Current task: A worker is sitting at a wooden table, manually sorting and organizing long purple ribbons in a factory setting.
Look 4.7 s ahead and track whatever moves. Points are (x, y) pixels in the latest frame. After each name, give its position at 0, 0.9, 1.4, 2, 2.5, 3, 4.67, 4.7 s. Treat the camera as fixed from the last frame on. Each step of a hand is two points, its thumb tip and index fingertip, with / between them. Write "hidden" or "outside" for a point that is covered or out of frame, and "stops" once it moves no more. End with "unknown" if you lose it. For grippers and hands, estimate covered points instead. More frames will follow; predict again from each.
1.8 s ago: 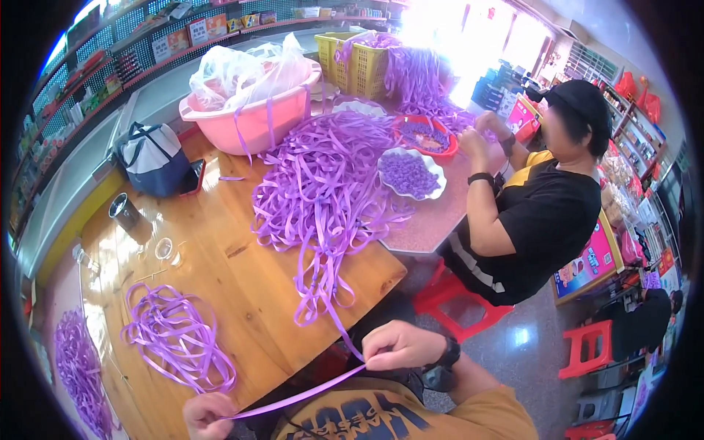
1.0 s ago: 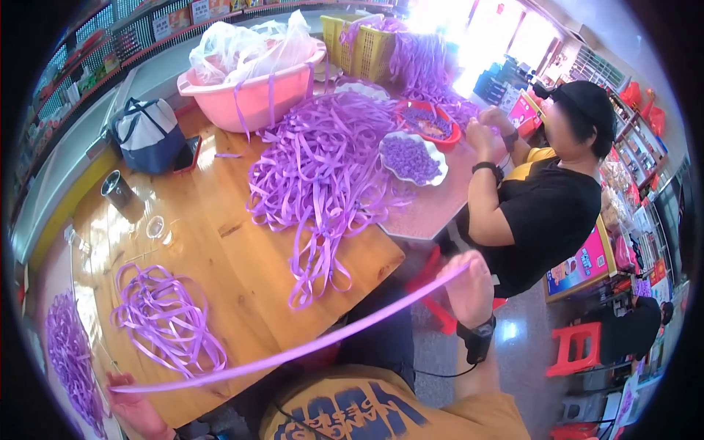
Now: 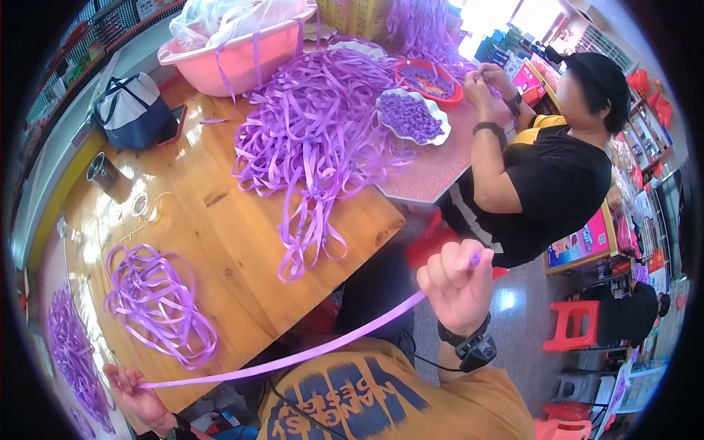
purple satin ribbon: (303, 356) (243, 348) (260, 333) (238, 337) (231, 349) (236, 345) (293, 341) (294, 343)
left hand: (108, 373)/(106, 363) (103, 383)/(102, 377) (107, 369)/(101, 358) (105, 359)/(99, 352) (108, 379)/(102, 371) (108, 373)/(102, 361) (278, 340)/(286, 323) (278, 340)/(286, 323)
right hand: (495, 249)/(464, 273) (491, 210)/(485, 223) (496, 215)/(485, 225) (511, 216)/(503, 227) (504, 209)/(500, 215) (503, 210)/(496, 216) (303, 322)/(305, 339) (302, 322)/(306, 340)

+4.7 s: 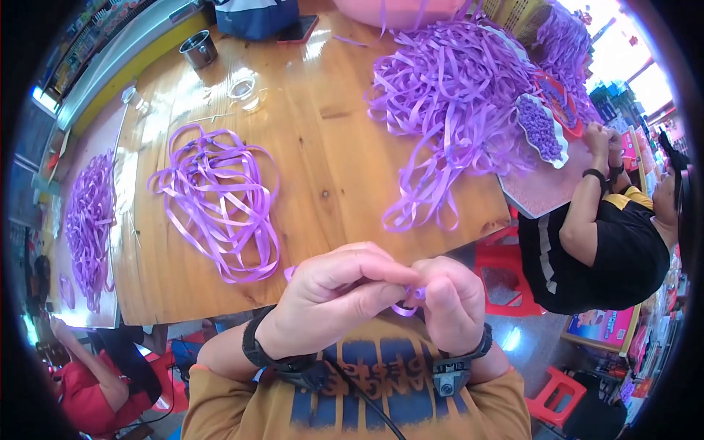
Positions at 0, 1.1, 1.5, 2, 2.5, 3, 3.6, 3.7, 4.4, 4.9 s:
purple satin ribbon: (407, 302) (399, 299) (396, 300) (396, 299) (393, 302) (392, 299) (383, 281) (381, 279) (389, 293) (393, 308)
left hand: (394, 294)/(410, 278) (392, 290)/(398, 278) (386, 307)/(385, 296) (389, 305)/(393, 295) (386, 307)/(387, 300) (392, 304)/(389, 295) (391, 286)/(392, 282) (389, 283)/(390, 279) (384, 299)/(387, 296) (387, 315)/(383, 306)
right hand: (430, 282)/(415, 302) (413, 284)/(403, 299) (404, 295)/(407, 305) (403, 296)/(407, 304) (400, 290)/(397, 303) (396, 296)/(401, 305) (407, 270)/(394, 295) (407, 268)/(390, 290) (403, 300)/(401, 309) (399, 306)/(396, 318)

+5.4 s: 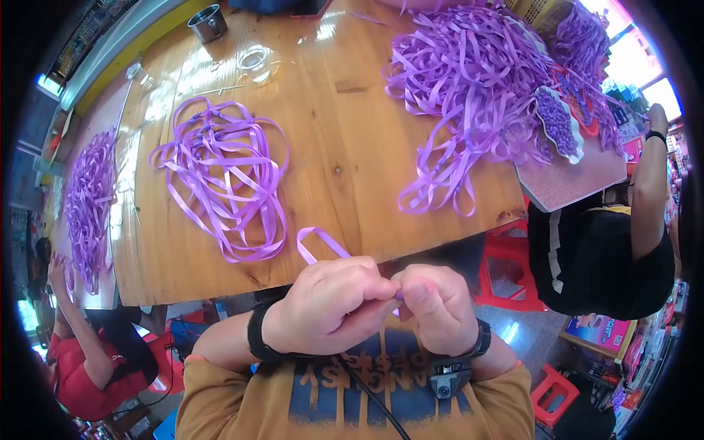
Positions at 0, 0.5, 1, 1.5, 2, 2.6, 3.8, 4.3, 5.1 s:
purple satin ribbon: (398, 296) (405, 293) (366, 256) (264, 190) (257, 161) (257, 161) hidden hidden hidden
purple satin ribbon: hidden hidden hidden hidden hidden hidden (389, 251) (399, 284) (475, 245)
left hand: (394, 302)/(390, 290) (393, 298)/(394, 288) (333, 259)/(342, 225) (154, 142)/(149, 127) (297, 259)/(308, 225) (332, 277)/(343, 250) (366, 307)/(380, 282) (392, 305)/(396, 265) (411, 287)/(408, 279)
right hand: (411, 282)/(395, 307) (433, 275)/(398, 305) (424, 259)/(405, 252) (441, 231)/(434, 190) (479, 234)/(476, 211) (452, 234)/(459, 210) (493, 275)/(498, 271) (417, 290)/(395, 265) (427, 286)/(404, 232)

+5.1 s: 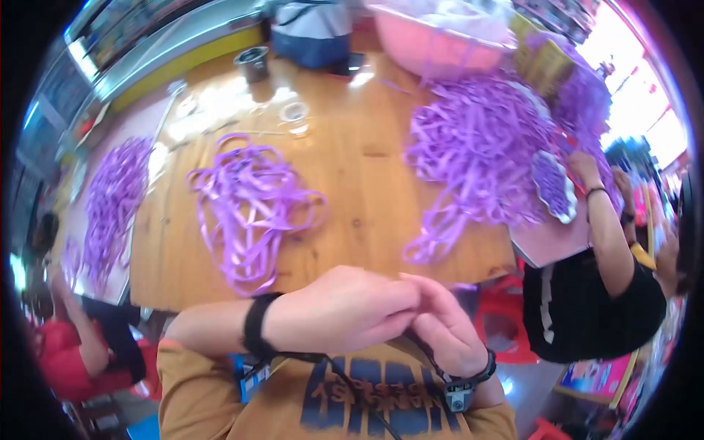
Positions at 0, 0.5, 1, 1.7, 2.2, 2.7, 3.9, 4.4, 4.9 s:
purple satin ribbon: (460, 288) (426, 294) (430, 296) (415, 315) (400, 327) (389, 323) (384, 326) (384, 331) (380, 320)
left hand: (407, 319)/(405, 313) (294, 126)/(281, 114) (299, 125)/(289, 112) (361, 310)/(368, 313) (379, 327)/(380, 321) (369, 308)/(368, 305) (382, 329)/(372, 321) (379, 335)/(376, 326) (369, 319)/(372, 324)
right hand: (420, 318)/(405, 278) (431, 307)/(421, 301) (434, 310)/(425, 307) (451, 327)/(443, 319) (400, 336)/(397, 311) (401, 332)/(404, 321) (393, 330)/(390, 326) (389, 337)/(392, 332) (380, 338)/(379, 332)

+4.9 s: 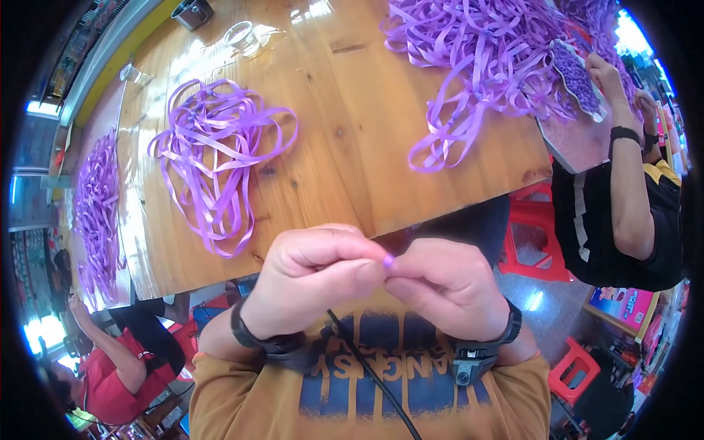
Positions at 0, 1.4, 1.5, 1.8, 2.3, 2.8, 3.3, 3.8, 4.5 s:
purple satin ribbon: (389, 262) (405, 291) (406, 290) (407, 280) (422, 274) (427, 278) (411, 272) (409, 277) (408, 282)
left hand: (372, 264)/(378, 269) (398, 298)/(402, 292) (399, 296)/(402, 291) (403, 294)/(405, 281) (406, 279)/(413, 268) (406, 275)/(417, 266) (392, 276)/(394, 268) (387, 279)/(390, 270) (384, 281)/(399, 275)
right hand: (393, 286)/(391, 278) (417, 302)/(415, 297) (417, 301)/(416, 296) (420, 291)/(424, 288) (429, 269)/(430, 259) (434, 274)/(437, 266) (419, 282)/(426, 270) (421, 284)/(423, 275) (422, 292)/(425, 287)

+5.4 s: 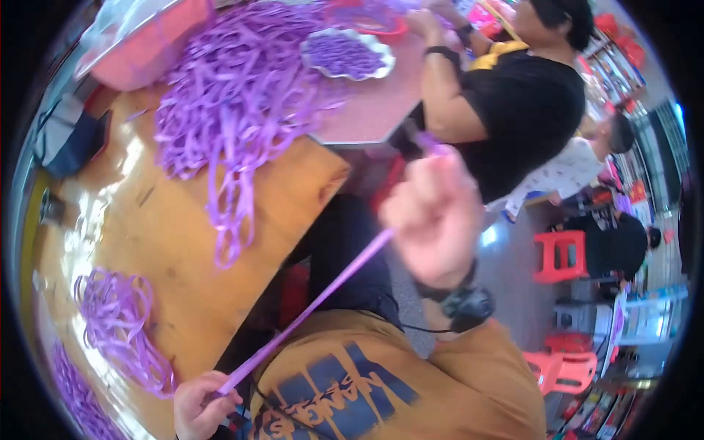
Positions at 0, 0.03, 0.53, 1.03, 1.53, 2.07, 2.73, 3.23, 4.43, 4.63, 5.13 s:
purple satin ribbon: (313, 306) (314, 306) (251, 321) (255, 357) (248, 367) (248, 364) (243, 356) (251, 363) (246, 361) (246, 360) (253, 354)
left hand: (233, 400)/(232, 385) (229, 401)/(226, 387) (228, 394)/(230, 384) (231, 379)/(229, 373) (245, 379)/(242, 375) (245, 369)/(232, 361) (235, 361)/(232, 356) (246, 372)/(250, 368) (239, 368)/(249, 358) (247, 370)/(248, 356) (241, 367)/(242, 355)
right hand: (446, 161)/(436, 191) (462, 148)/(455, 185) (391, 187)/(392, 148) (291, 332)/(269, 318) (261, 363)/(249, 361) (260, 365)/(250, 356) (255, 361)/(245, 357) (261, 364)/(242, 356) (264, 357)/(241, 363) (263, 356)/(243, 358) (264, 348)/(250, 344)

